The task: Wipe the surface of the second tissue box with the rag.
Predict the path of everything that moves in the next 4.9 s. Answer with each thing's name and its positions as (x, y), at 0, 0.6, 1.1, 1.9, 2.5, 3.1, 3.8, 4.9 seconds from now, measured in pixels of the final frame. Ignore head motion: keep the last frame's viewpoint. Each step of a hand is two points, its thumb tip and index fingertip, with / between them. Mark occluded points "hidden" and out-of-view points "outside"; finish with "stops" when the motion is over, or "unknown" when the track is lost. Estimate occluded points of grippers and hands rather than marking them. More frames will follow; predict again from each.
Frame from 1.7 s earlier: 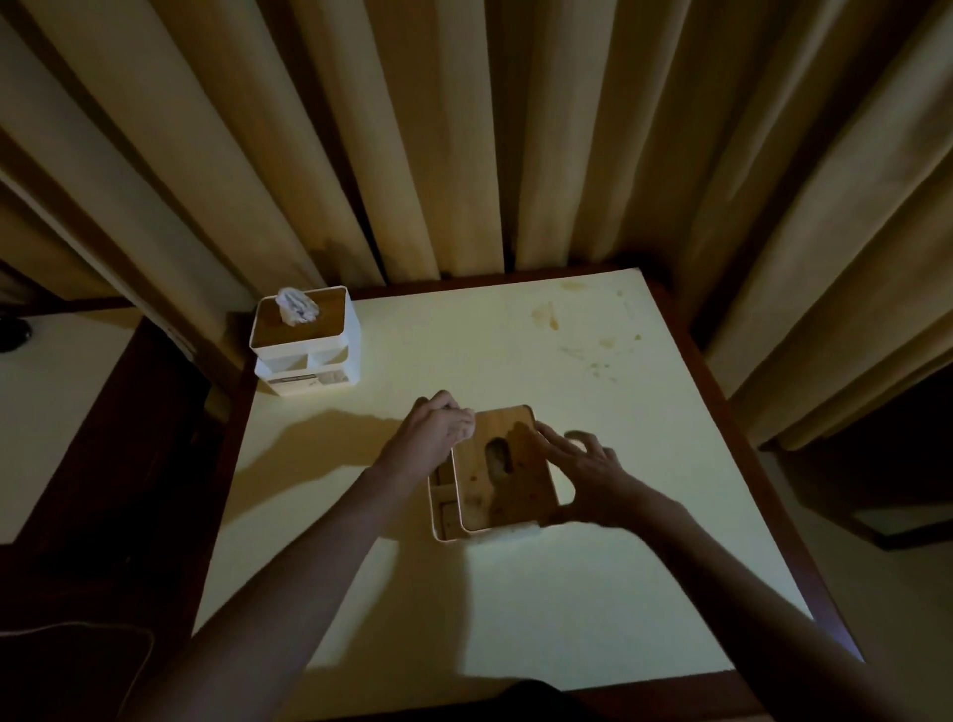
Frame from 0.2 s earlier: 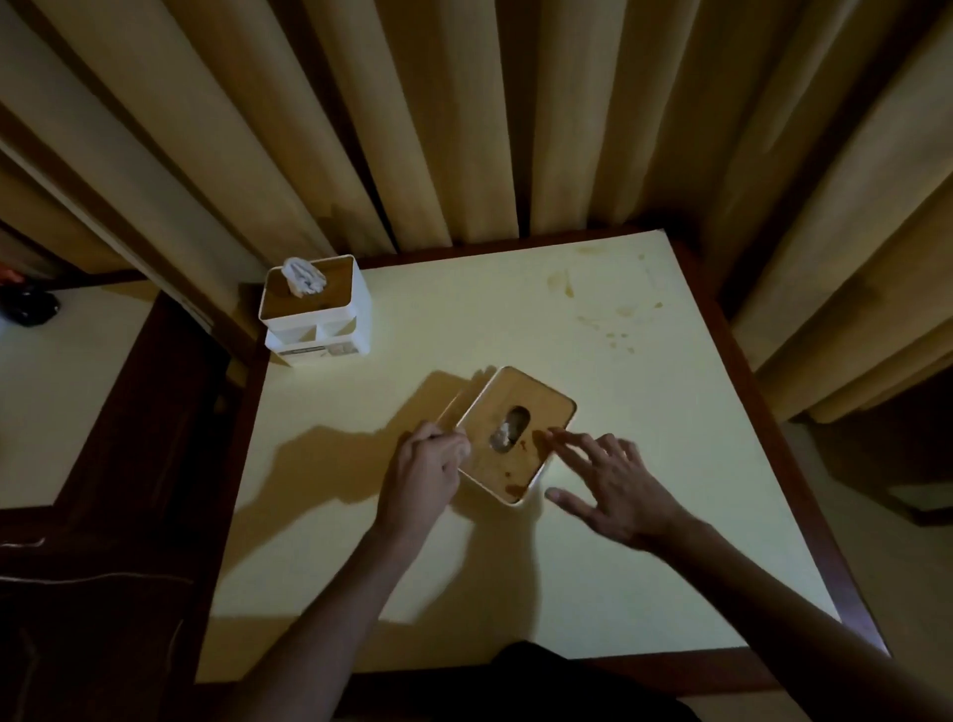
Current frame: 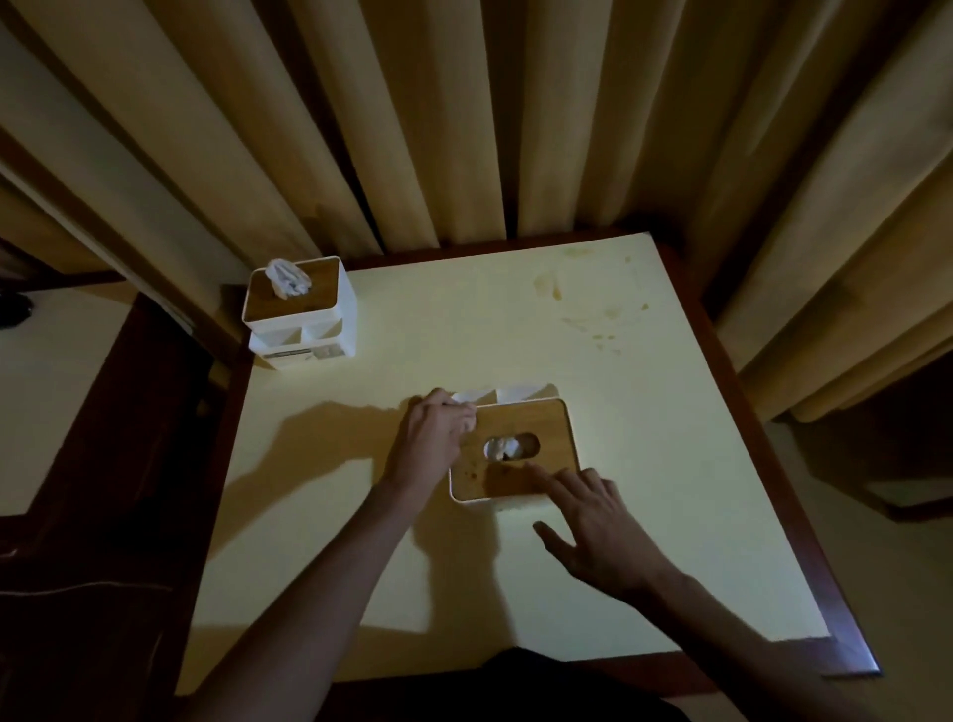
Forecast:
white tissue box with wooden lid: (512, 447) (511, 448) (510, 443) (474, 456) (473, 459) (467, 454) (521, 445) (523, 443)
small beige rag: hidden hidden hidden (445, 407) (443, 423) (446, 438) (450, 456) (511, 512)
white tissue: (505, 448) (509, 445) (509, 445) (465, 447) (462, 450) (462, 450) (526, 426) hidden
left hand: (455, 424)/(473, 419) (469, 486)/(484, 492) (475, 460)/(486, 461) (434, 414)/(453, 403) (440, 429)/(450, 416) (444, 530)/(450, 494) (441, 442)/(434, 415) (503, 504)/(492, 485)
right hand: (530, 524)/(527, 459) (540, 497)/(550, 387) (536, 494)/(549, 384) (500, 498)/(520, 450) (504, 505)/(513, 450) (505, 499)/(504, 455) (549, 473)/(538, 431) (517, 454)/(509, 411)

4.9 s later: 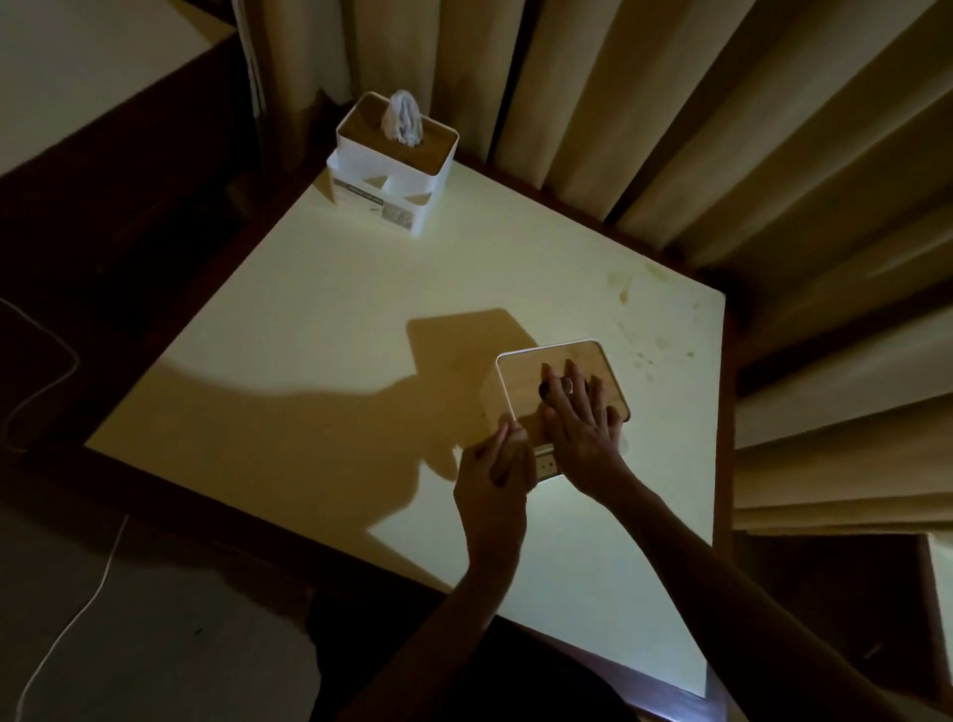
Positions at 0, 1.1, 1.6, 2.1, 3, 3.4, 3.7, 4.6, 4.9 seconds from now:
white tissue box with wooden lid: (557, 402) (556, 402) (553, 401) (553, 401) (552, 404) (556, 407) (554, 424) (566, 428) (565, 427)
small beige rag: (520, 454) (484, 396) (499, 484) (482, 432) (423, 398) (451, 392) (474, 378) (512, 475) (509, 439)
left hand: (519, 442)/(512, 421) (477, 384)/(480, 377) (492, 459)/(491, 464) (485, 438)/(476, 430) (412, 398)/(425, 371) (444, 397)/(452, 379) (480, 371)/(480, 366) (525, 448)/(516, 435) (514, 419)/(508, 411)
right hand: (549, 408)/(557, 367) (551, 405)/(554, 365) (551, 403)/(556, 365) (548, 405)/(553, 367) (540, 403)/(558, 358) (521, 398)/(557, 367) (530, 429)/(572, 379) (550, 428)/(573, 386) (550, 429)/(571, 387)

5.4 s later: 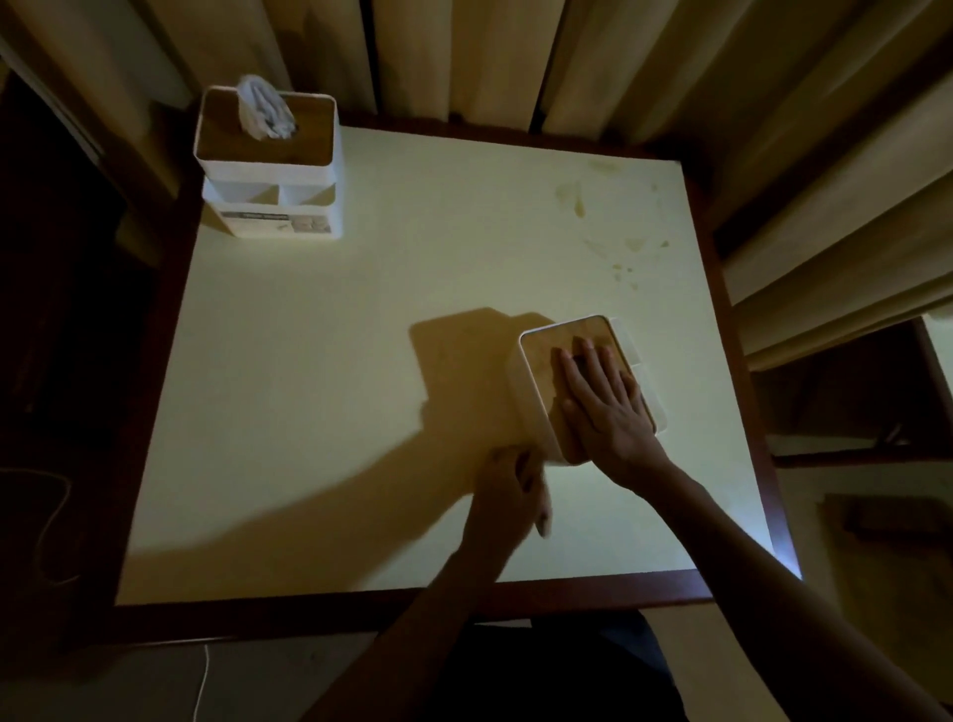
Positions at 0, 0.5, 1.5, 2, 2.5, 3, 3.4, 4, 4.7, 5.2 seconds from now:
white tissue box with wooden lid: (582, 389) (594, 376) (603, 390) (602, 387) (604, 388) (607, 392) (611, 392) (593, 404) (599, 397) (600, 399)
small beige rag: (539, 499) (441, 420) (496, 347) (543, 447) (519, 353) (509, 462) (479, 401) (462, 385) (514, 353) (525, 442)
left hand: (543, 459)/(539, 470) (435, 406)/(434, 405) (499, 337)/(488, 324) (552, 438)/(546, 439) (520, 353)/(520, 342) (510, 432)/(504, 432) (507, 422)/(494, 368) (481, 399)/(463, 366) (519, 333)/(516, 357) (539, 418)/(521, 410)
right hand: (569, 400)/(567, 348) (585, 345)/(602, 315) (578, 401)/(574, 370) (576, 400)/(568, 356) (572, 394)/(579, 367) (592, 431)/(579, 374) (588, 377)/(642, 356) (579, 379)/(606, 334) stops

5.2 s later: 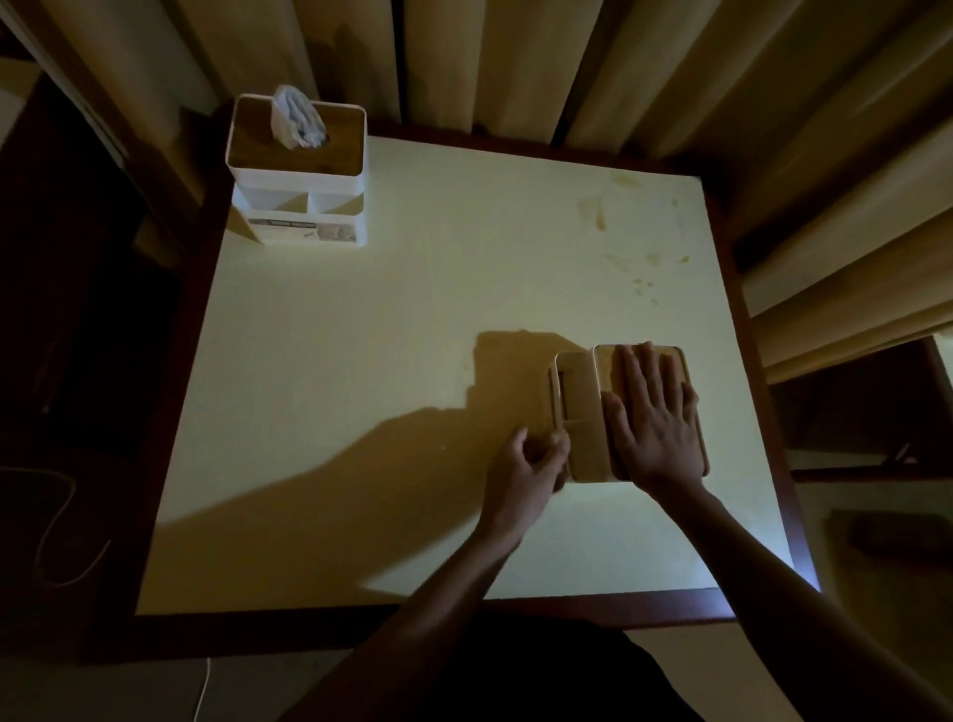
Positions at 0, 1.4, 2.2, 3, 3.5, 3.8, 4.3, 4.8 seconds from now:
small beige rag: (552, 457) (573, 373) (576, 362) (580, 427) (575, 440) (591, 439) (588, 459) (585, 469)
left hand: (568, 434)/(547, 424) (570, 358)/(562, 354) (582, 358)/(575, 361) (575, 410)/(570, 408) (570, 428)/(575, 404) (593, 429)/(591, 415) (584, 453)/(591, 452) (576, 460)/(586, 453)

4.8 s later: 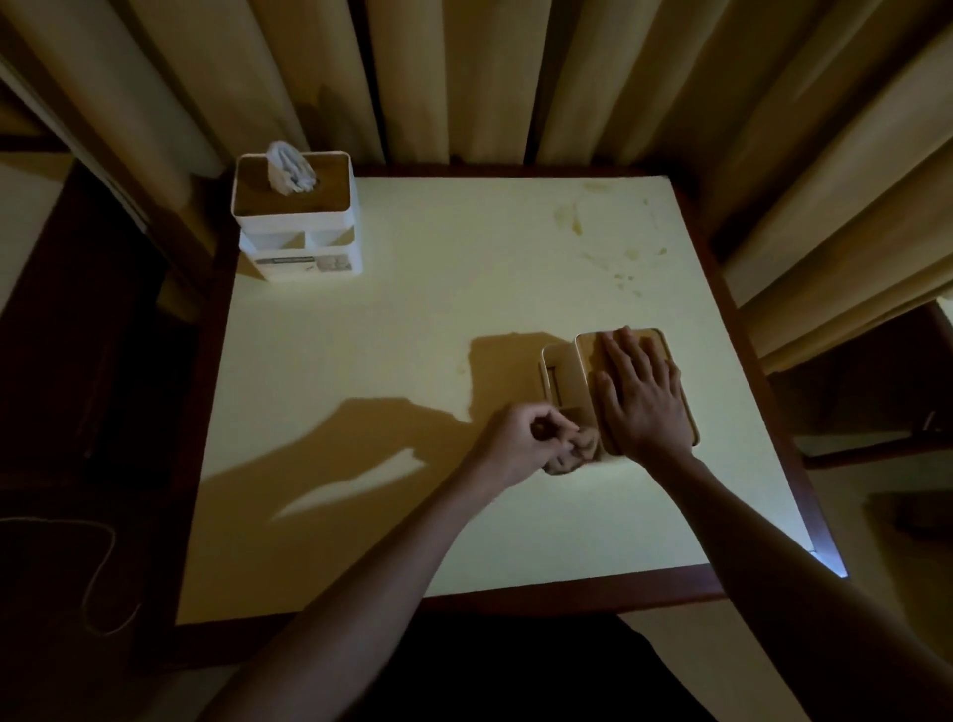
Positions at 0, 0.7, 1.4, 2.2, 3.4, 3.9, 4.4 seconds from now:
white tissue box with wooden lid: (619, 397) (592, 399) (602, 391) (612, 373) stops
small beige rag: (575, 445) (424, 405) (421, 406) (434, 401) (574, 393) (671, 416) (584, 409)
left hand: (568, 440)/(575, 431) (426, 421)/(421, 376) (554, 436)/(526, 416) (442, 390)/(428, 378) (577, 394)/(539, 372) (657, 404)/(632, 400) (564, 406)/(548, 399)
right hand: (604, 373)/(610, 332) (565, 417)/(559, 335) (628, 454)/(657, 400) (662, 366)/(648, 342) (665, 361)/(644, 329) (667, 368)/(644, 337) (674, 371)/(641, 337)

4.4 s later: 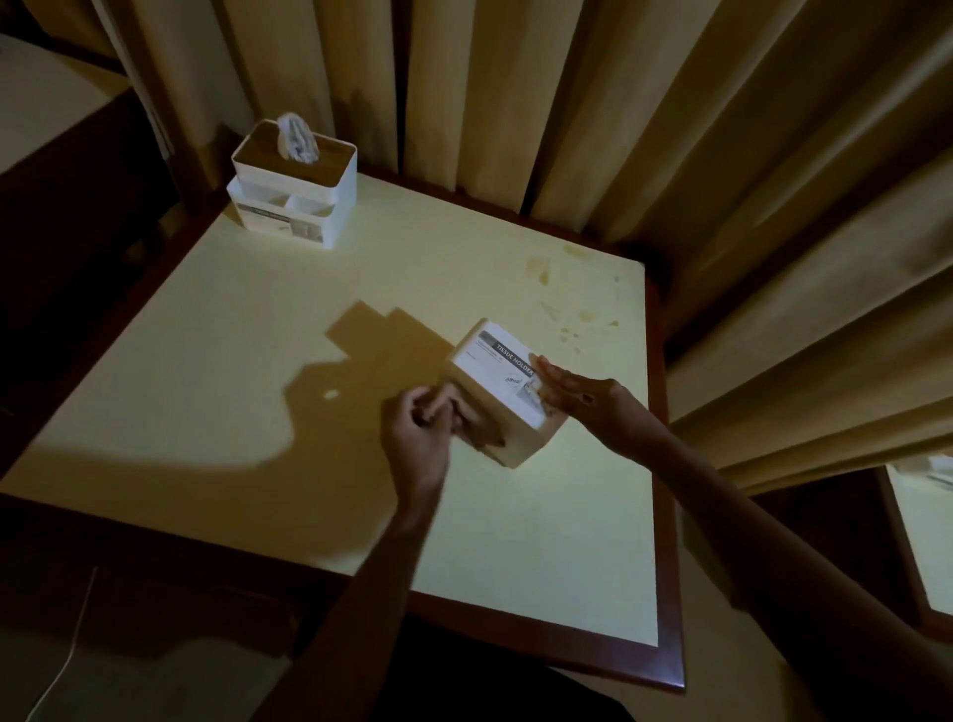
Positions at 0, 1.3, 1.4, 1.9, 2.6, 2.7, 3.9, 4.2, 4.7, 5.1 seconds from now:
white tissue box with wooden lid: (503, 392) (500, 397) (491, 411) (479, 421) (477, 427) (477, 427) (481, 430) (479, 428) stops
small beige rag: (460, 414) (356, 372) (356, 372) (356, 372) (356, 372) (356, 372) (356, 372) (356, 372) (367, 382) (375, 389)
white tissue: hidden hidden hidden (497, 393) (484, 410) (484, 410) (493, 412) (481, 403) stops
left hand: (449, 410)/(436, 398) (435, 376)/(427, 366) (420, 404)/(410, 386) (408, 464)/(397, 457) (376, 429)/(384, 423) (397, 390)/(404, 387) (495, 403)/(490, 404) (472, 370)/(472, 371) (419, 343)/(432, 336) (371, 400)/(373, 367)
right hand: (547, 400)/(531, 362) (539, 418)/(554, 409) (527, 438)/(548, 417) (505, 494)/(528, 471) (535, 504)/(549, 468) (548, 477)/(561, 440) (521, 436)/(547, 400) stops

